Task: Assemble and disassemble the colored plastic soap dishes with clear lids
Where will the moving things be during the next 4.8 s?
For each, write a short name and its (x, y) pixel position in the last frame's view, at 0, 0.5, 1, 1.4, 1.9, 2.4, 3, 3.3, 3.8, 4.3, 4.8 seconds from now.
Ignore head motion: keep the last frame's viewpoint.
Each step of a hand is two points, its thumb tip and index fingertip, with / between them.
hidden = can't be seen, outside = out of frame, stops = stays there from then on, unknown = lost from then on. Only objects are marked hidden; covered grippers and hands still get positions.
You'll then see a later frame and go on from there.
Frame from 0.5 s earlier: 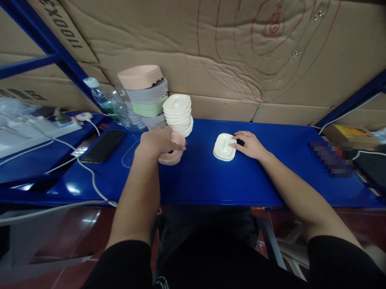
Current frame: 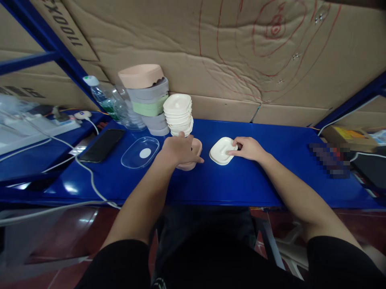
white soap dish base: (222, 151) (217, 157) hidden hidden hidden hidden hidden hidden hidden hidden hidden
pink soap dish: (189, 153) (210, 139) (220, 149) (222, 152) (219, 152) (218, 152) (219, 153) (219, 153) (219, 150) stops
clear plastic lid with sticker: (141, 153) (141, 153) (141, 153) (141, 153) (141, 153) (161, 151) (181, 149) (183, 149) (228, 139) (221, 147) (224, 146)
left hand: (204, 161)/(191, 140) (213, 152)/(212, 130) (229, 163)/(220, 138) (223, 170)/(223, 139) (216, 164)/(213, 139) unknown
right hand: (227, 153)/(234, 148) (228, 152)/(229, 149) (227, 151)/(223, 139) (227, 160)/(222, 137) stops

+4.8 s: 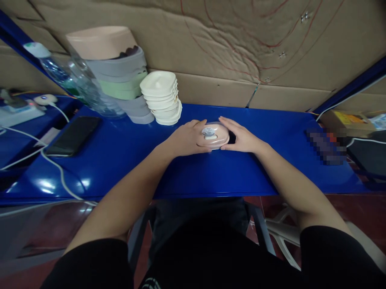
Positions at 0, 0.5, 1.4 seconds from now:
pink soap dish: (213, 138) (213, 138) (255, 115)
clear plastic lid with sticker: (212, 134) (212, 134) (257, 111)
left hand: (211, 151)/(209, 122) (211, 150)/(211, 131) (182, 108)/(174, 96)
right hand: (221, 151)/(217, 117) (221, 150)/(215, 122) (249, 122)/(258, 108)

